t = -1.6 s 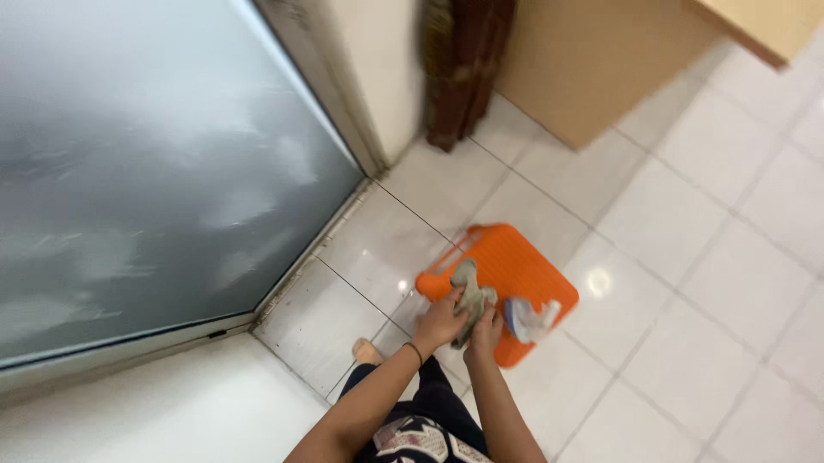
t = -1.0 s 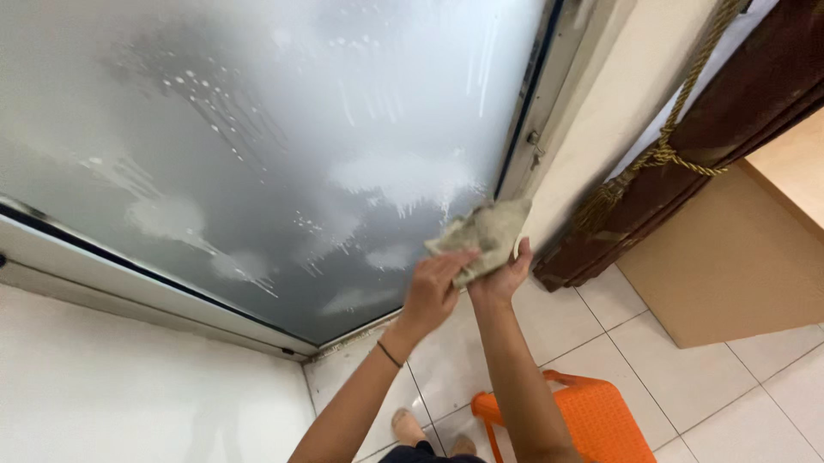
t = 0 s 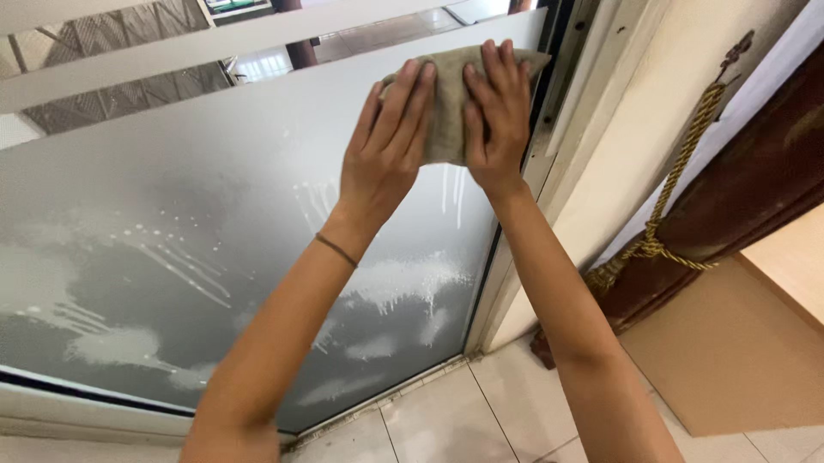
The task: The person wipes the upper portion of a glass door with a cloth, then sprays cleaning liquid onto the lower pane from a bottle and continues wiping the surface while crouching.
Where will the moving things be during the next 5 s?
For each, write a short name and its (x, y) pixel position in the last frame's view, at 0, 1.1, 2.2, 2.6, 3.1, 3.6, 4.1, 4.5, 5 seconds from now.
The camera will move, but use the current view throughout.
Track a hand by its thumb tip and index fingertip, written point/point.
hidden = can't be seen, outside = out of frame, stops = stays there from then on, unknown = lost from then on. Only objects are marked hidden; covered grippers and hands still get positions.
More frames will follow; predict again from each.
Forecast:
grey-green cleaning cloth: (451, 100) (463, 82) (397, 184) (367, 102) (374, 215) (369, 307) (277, 167) (298, 165) (359, 281)
left hand: (419, 119)/(428, 85) (441, 136)/(464, 90) (406, 233)/(398, 191) (354, 143)/(361, 109) (357, 244)/(367, 222) (356, 339)/(362, 305) (267, 221)/(260, 177) (285, 204)/(283, 177) (338, 316)/(346, 291)
right hand: (453, 108)/(467, 68) (482, 103)/(473, 77) (427, 195)/(412, 170) (384, 119)/(368, 102) (385, 224)/(374, 216) (391, 308)/(373, 293) (301, 187)/(268, 166) (308, 185)/(296, 168) (364, 286)/(351, 284)

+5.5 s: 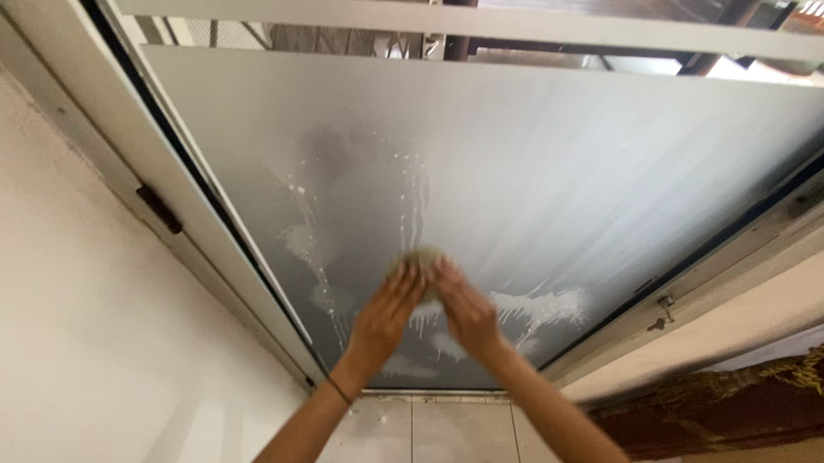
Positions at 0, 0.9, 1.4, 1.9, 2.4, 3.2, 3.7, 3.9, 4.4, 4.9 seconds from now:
grey-green cleaning cloth: (424, 271) (416, 239) (386, 311) (330, 125) (348, 208) (319, 279) (196, 135) (208, 164) (284, 265) (310, 296)
left hand: (401, 297)/(421, 276) (388, 262)/(395, 243) (371, 336)/(381, 310) (308, 167)/(307, 124) (313, 238)/(321, 212) (293, 304)/(305, 274) (190, 156)/(175, 127) (205, 190)/(186, 163) (278, 291)/(268, 272) (300, 321)/(296, 304)
right hand: (444, 287)/(432, 273) (412, 250)/(403, 242) (401, 325)/(392, 304) (343, 153)/(323, 122) (349, 220)/(335, 206) (330, 292)/(315, 268) (201, 153)/(170, 134) (219, 184)/(195, 169) (282, 282)/(264, 276) (315, 312)/(293, 305)

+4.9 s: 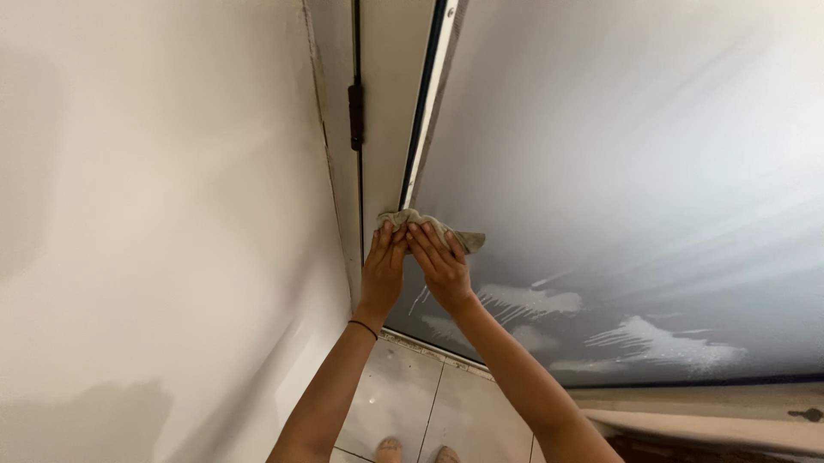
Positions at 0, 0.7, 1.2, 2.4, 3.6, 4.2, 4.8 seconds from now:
grey-green cleaning cloth: (425, 230) (419, 296) (502, 205) (431, 276) (548, 237) (488, 309) (682, 256)
left hand: (400, 249)/(406, 231) (399, 312)/(411, 283) (464, 225)/(489, 201) (405, 295)/(419, 277) (516, 248)/(535, 233) (457, 329)/(476, 302) (638, 300)/(676, 266)
right hand: (422, 248)/(408, 232) (423, 306)/(416, 287) (499, 226)/(496, 203) (434, 293)/(419, 276) (540, 252)/(532, 242) (491, 327)/(478, 313) (686, 296)/(675, 278)

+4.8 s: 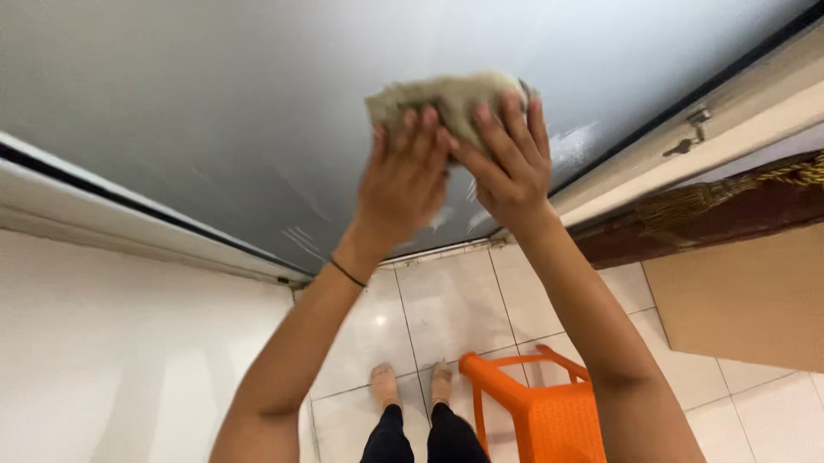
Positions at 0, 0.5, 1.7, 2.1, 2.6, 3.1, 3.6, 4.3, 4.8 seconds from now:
grey-green cleaning cloth: (451, 113) (433, 139) (452, 196) (493, 78) (468, 167) (454, 209) (475, 216) (591, 56) (504, 183)
left hand: (445, 176)/(444, 131) (405, 170)/(415, 147) (446, 226)/(450, 196) (461, 109)/(479, 74) (452, 190)/(459, 172) (439, 233)/(448, 213) (470, 244)/(485, 214) (545, 90)/(575, 53) (482, 207)/(491, 188)
right hand: (473, 152)/(455, 140) (432, 158)/(421, 156) (476, 209)/(461, 200) (494, 98)/(476, 87) (468, 181)/(460, 175) (462, 220)/(449, 216) (496, 227)/(480, 220) (578, 80)/(563, 69) (505, 197)/(495, 191)

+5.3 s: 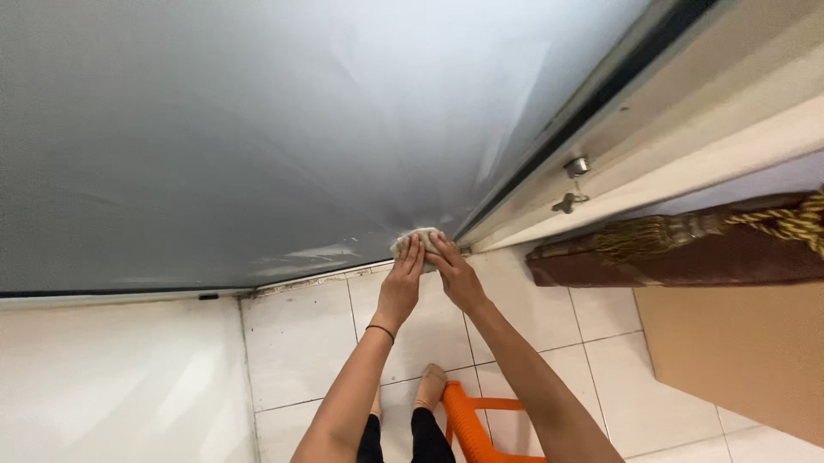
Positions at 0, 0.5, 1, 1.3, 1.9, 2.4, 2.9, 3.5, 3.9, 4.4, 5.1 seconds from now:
grey-green cleaning cloth: (421, 246) (515, 181) (517, 122) (489, 148) (474, 204) (454, 219) (436, 238) (420, 258) (421, 261) (420, 265) (417, 278)
left hand: (412, 270)/(421, 241) (494, 247)/(517, 207) (481, 157)/(510, 126) (463, 178)/(484, 158) (456, 225)/(470, 211) (439, 237)/(450, 224) (425, 253)/(433, 242) (415, 270)/(420, 260) (412, 276)/(420, 265) (410, 282)/(418, 269) (407, 290)/(417, 274)
right hand: (438, 262)/(424, 250) (525, 210)/(506, 208) (516, 137)/(505, 127) (488, 164)/(479, 159) (472, 211)/(466, 209) (454, 224)/(452, 222) (436, 242)/(437, 244) (420, 261)/(418, 259) (423, 268)/(419, 267) (424, 275)/(420, 271) (424, 287)/(418, 278)

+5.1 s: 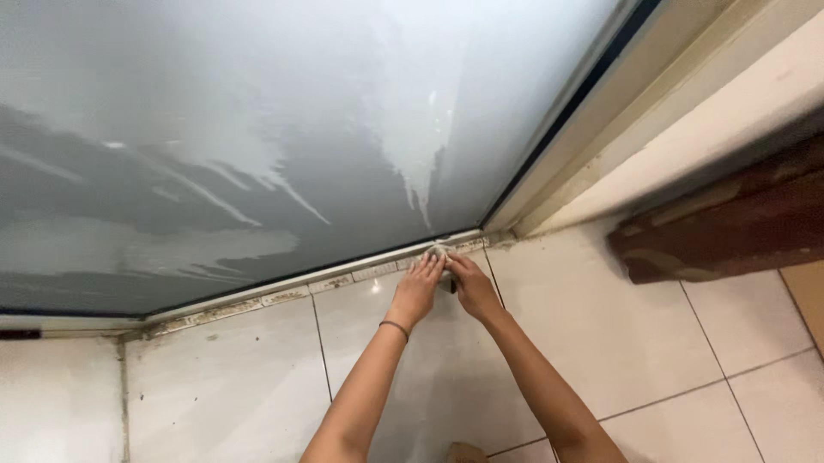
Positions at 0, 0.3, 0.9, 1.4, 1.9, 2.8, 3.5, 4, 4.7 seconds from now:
grey-green cleaning cloth: (442, 261) (435, 209) outside outside (427, 124) (423, 225) (418, 231) (372, 186) outside
left hand: (427, 283)/(442, 255) (435, 241)/(443, 201) outside outside (402, 162)/(415, 130) (404, 251)/(414, 229) (404, 261)/(411, 237) (384, 234)/(368, 178) outside
right hand: (455, 276)/(444, 261) (468, 236)/(450, 209) outside outside (427, 143)/(416, 138) (418, 239)/(413, 237) (425, 248)/(418, 240) (404, 204)/(381, 187) outside

